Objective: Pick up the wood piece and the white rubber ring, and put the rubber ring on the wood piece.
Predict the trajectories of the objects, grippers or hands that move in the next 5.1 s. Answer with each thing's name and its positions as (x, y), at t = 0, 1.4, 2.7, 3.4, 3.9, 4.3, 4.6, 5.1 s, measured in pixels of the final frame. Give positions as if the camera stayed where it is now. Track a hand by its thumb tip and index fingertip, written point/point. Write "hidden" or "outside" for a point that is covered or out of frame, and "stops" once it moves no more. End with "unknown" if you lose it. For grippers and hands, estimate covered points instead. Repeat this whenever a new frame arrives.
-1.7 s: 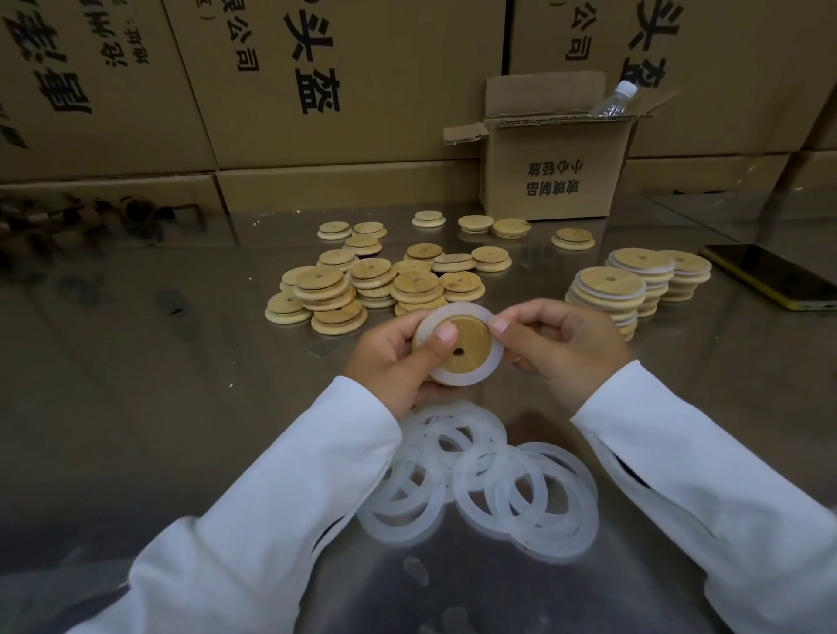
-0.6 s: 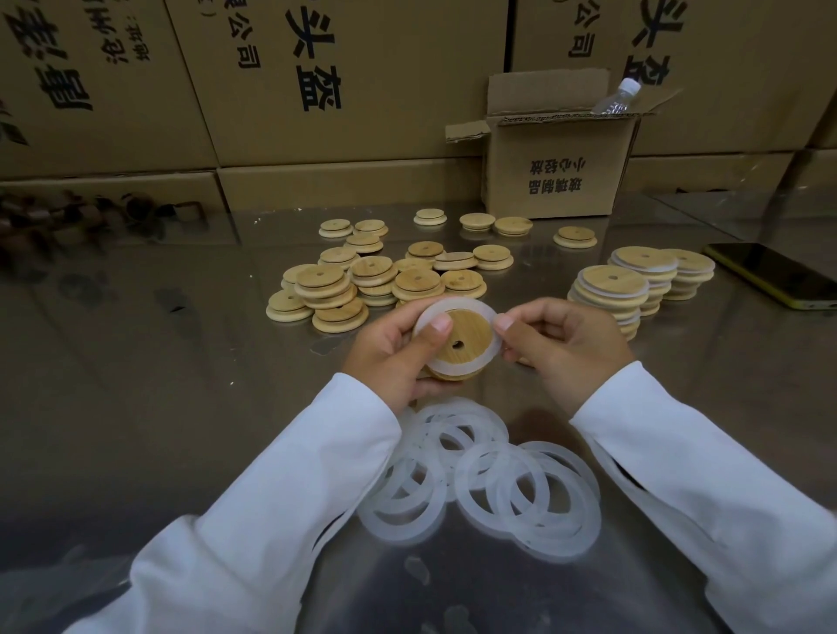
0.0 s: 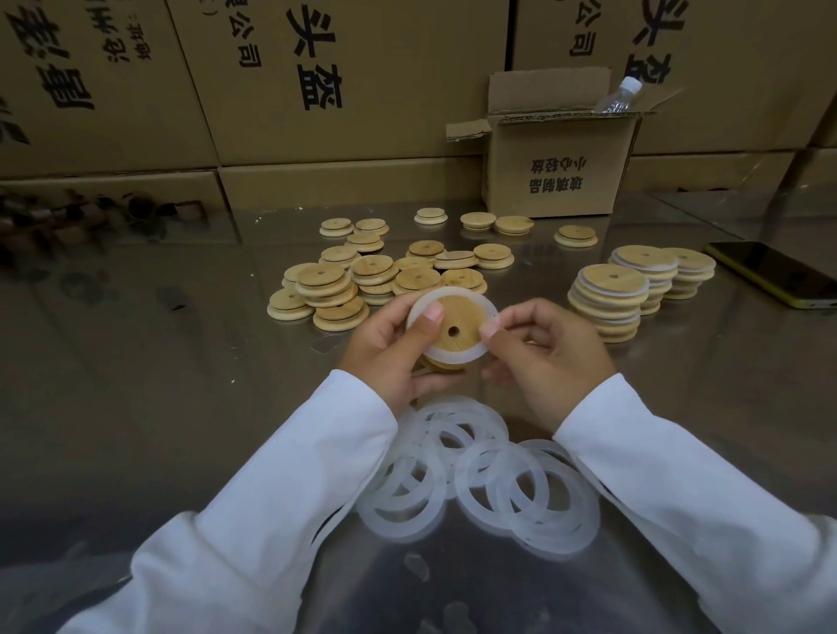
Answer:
round wooden lid with hole: (452, 327) (456, 339) (451, 345) (453, 363) (452, 349) (458, 352) (460, 345) (451, 337)
white rubber ring: (452, 325) (457, 343) (456, 349) (457, 364) (456, 351) (461, 355) (464, 347) (455, 338)
left hand: (444, 311)/(456, 295) (451, 334)/(454, 320) (451, 333)/(457, 319) (458, 342)/(464, 334) (452, 334)/(458, 324) (459, 339)/(459, 331) (459, 332)/(459, 321) (446, 319)/(452, 307)

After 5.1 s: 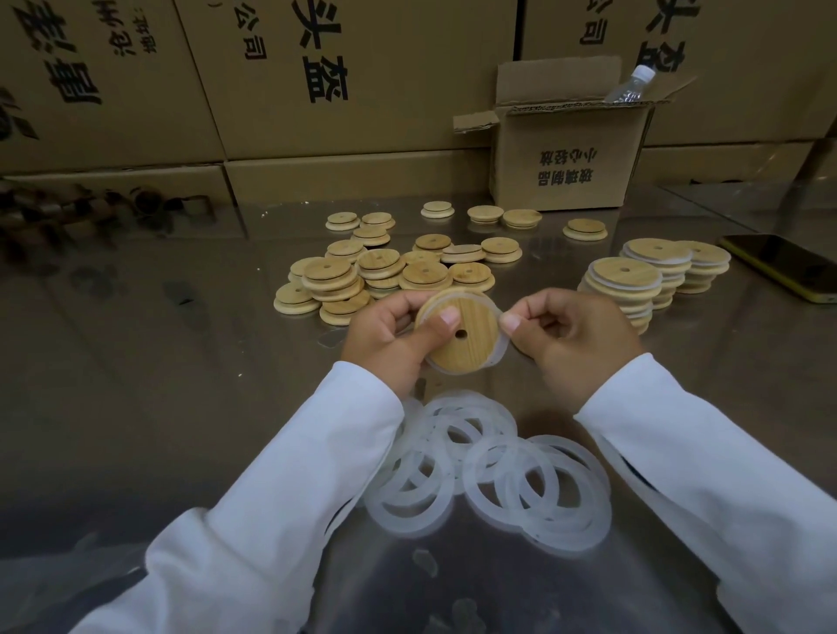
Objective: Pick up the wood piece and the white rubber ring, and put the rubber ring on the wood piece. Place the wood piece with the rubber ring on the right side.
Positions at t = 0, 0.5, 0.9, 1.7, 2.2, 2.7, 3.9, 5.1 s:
round wooden lid with hole: (459, 331) (458, 329) (452, 326) (456, 322) (452, 332) (545, 302) (546, 315) (546, 315)
white rubber ring: (463, 332) (459, 330) (453, 326) (459, 324) (453, 335) (545, 305) (546, 319) (546, 319)
round wooden lid with hole: (328, 271) (328, 271) (328, 271) (328, 271) (328, 271) (328, 271) (361, 244) (446, 322)
left hand: (455, 313)/(460, 300) (451, 314)/(454, 306) (441, 312)/(447, 303) (449, 306)/(447, 300) (441, 314)/(450, 307) (443, 308)/(442, 290) (385, 250)/(354, 211) (444, 306)/(450, 306)
right hand: (496, 312)/(498, 323) (482, 322)/(488, 324) (485, 324)/(489, 333) (500, 324)/(494, 331) (493, 323)/(493, 329) (564, 287)/(562, 293) (531, 287)/(546, 291) (465, 459)/(471, 443)

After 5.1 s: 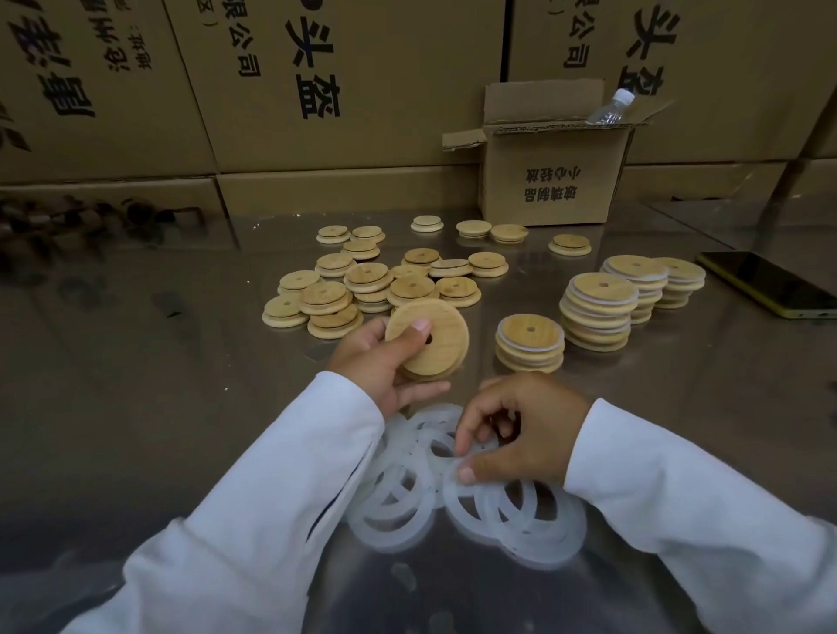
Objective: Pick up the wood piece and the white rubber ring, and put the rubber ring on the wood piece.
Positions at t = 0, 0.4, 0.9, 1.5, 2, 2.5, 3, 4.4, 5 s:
round wooden lid with hole: (428, 339) (433, 352) (465, 378) (466, 363) (466, 346) (463, 344) (455, 352) (454, 371) (462, 376)
white rubber ring: (490, 493) (492, 487) (474, 362) (466, 354) (467, 338) (464, 336) (459, 350) (460, 369) (467, 377)
left hand: (427, 322)/(433, 322) (434, 327)/(447, 320) (458, 330)/(478, 339) (465, 336)/(482, 323) (455, 324)/(471, 314) (461, 335)/(464, 316) (464, 340)/(464, 325) (464, 348)/(465, 338) (460, 350)/(466, 346)
right hand: (445, 473)/(452, 458) (457, 454)/(464, 442) (487, 337)/(490, 337) (493, 324)/(492, 331) (503, 314)/(500, 318) (497, 321)/(499, 325) (492, 324)/(493, 332) (477, 341)/(481, 345) (485, 341)/(490, 352)

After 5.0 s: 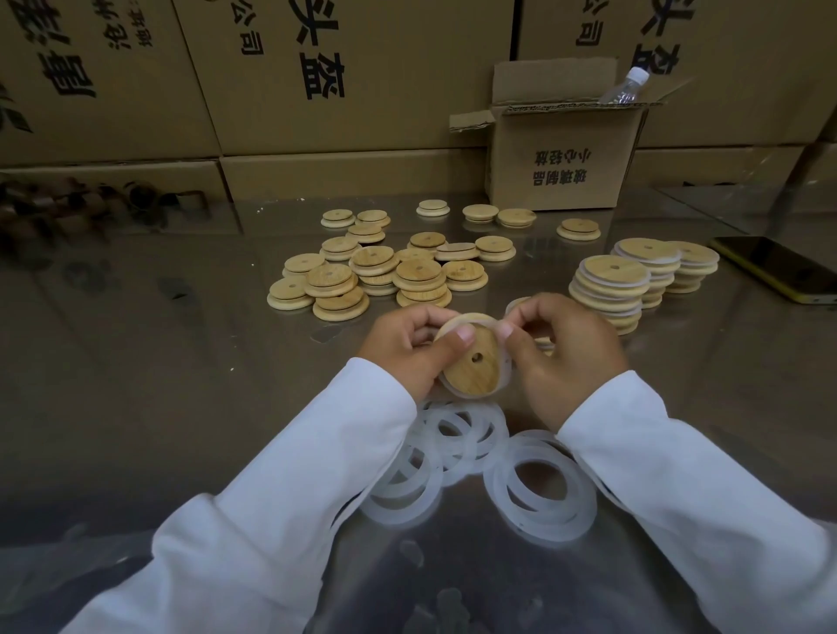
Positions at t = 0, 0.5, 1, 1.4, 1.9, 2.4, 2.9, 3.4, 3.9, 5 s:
round wooden lid with hole: (472, 354) (468, 349) (466, 339) (464, 334) (461, 337) (466, 338) (468, 327) (456, 324) (459, 324) (452, 322)
white rubber ring: (475, 358) (472, 348) (470, 342) (467, 336) (464, 338) (468, 339) (471, 329) (456, 325) (461, 325) (454, 325)
left hand: (469, 331)/(474, 326) (469, 326)/(473, 313) (472, 325)/(474, 306) (467, 310)/(469, 299) (459, 315)/(463, 300) (457, 316)/(460, 307) (456, 305)/(459, 295) (438, 305)/(445, 299) (440, 304)/(448, 295) (432, 308)/(448, 304)
right hand: (494, 322)/(499, 332) (500, 310)/(501, 319) (499, 313)/(500, 322) (503, 310)/(502, 314) (494, 316)/(493, 322) (495, 314)/(500, 326) (504, 310)/(506, 318) (482, 328)/(492, 326) (493, 323)/(499, 324) (487, 308)/(497, 309)

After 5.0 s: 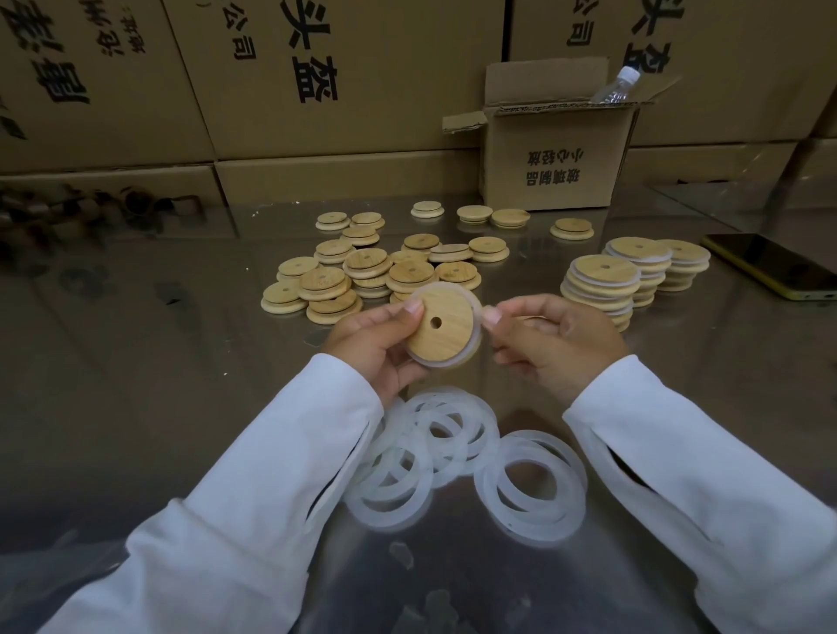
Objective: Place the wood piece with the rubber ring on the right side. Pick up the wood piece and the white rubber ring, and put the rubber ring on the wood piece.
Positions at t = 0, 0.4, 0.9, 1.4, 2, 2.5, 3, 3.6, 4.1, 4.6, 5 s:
round wooden lid with hole: (441, 324) (470, 324) (534, 300) (522, 296) stops
white rubber ring: (443, 327) (470, 327) (533, 305) (524, 304) (524, 304) (524, 304) (524, 304) (524, 304) hidden hidden hidden
round wooden lid with hole: (323, 280) (323, 280) (323, 280) (323, 278) (357, 249) (453, 320) (450, 340) (407, 327) (408, 331) (446, 355) (451, 352)
white rubber ring: hidden hidden (451, 423) (451, 423) (451, 423) (451, 423) (451, 423) (450, 424) (483, 350) (457, 348) (453, 344)
left hand: (421, 311)/(438, 306) (434, 316)/(449, 307) (399, 297)/(404, 287) (311, 267)/(295, 251) (375, 268)/(348, 211) (463, 355)/(450, 262) (454, 319)/(452, 320) (400, 302)/(410, 297) (404, 305)/(414, 304) (442, 320)/(460, 323) (433, 319)/(458, 320)
right hand: (476, 310)/(486, 310) (494, 305)/(489, 308) (554, 292)/(570, 299) (521, 278)/(532, 271) (508, 283)/(515, 283) (490, 305)/(481, 312) (476, 318)/(471, 328) (464, 417)/(482, 419) (481, 337)/(502, 319) (472, 316)/(490, 302) (474, 313)/(475, 316)

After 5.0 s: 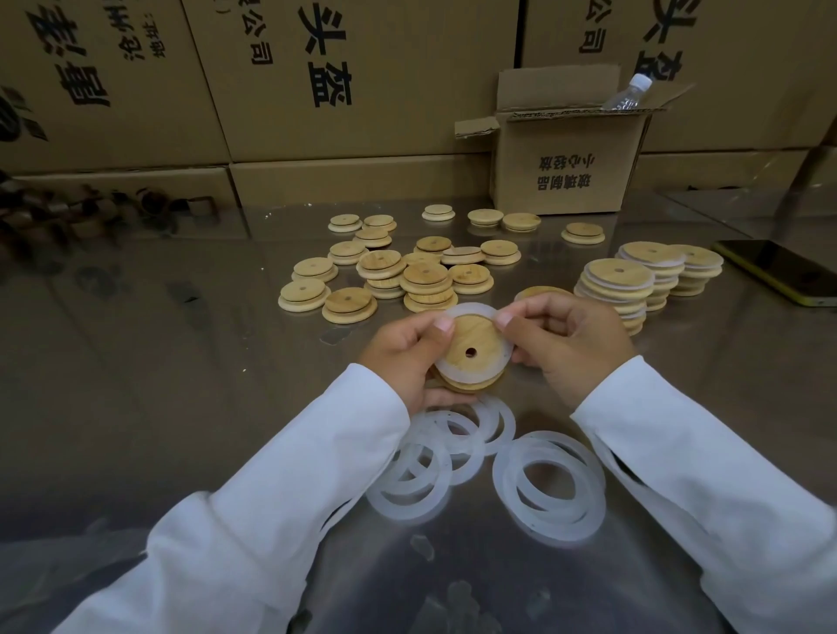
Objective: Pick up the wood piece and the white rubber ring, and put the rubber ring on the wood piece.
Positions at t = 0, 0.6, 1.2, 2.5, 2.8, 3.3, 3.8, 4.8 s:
round wooden lid with hole: (471, 350) (462, 339) (468, 331) (460, 321) (463, 328) (478, 374) (474, 345) (468, 352)
white rubber ring: (471, 344) (465, 335) (469, 326) (463, 324) (463, 323) (480, 374) (478, 348) (471, 356)
left hand: (451, 318)/(475, 320) (443, 311)/(461, 304) (447, 306)/(463, 300) (447, 307)/(455, 298) (447, 312)/(452, 305) (472, 345)/(483, 325) (463, 323)/(475, 307) (448, 331)/(459, 314)
right hand: (492, 314)/(493, 316) (491, 312)/(492, 318) (498, 303)/(496, 303) (499, 301)/(501, 305) (491, 309)/(497, 314) (480, 327)/(481, 330) (492, 308)/(491, 314) (486, 318)/(491, 322)

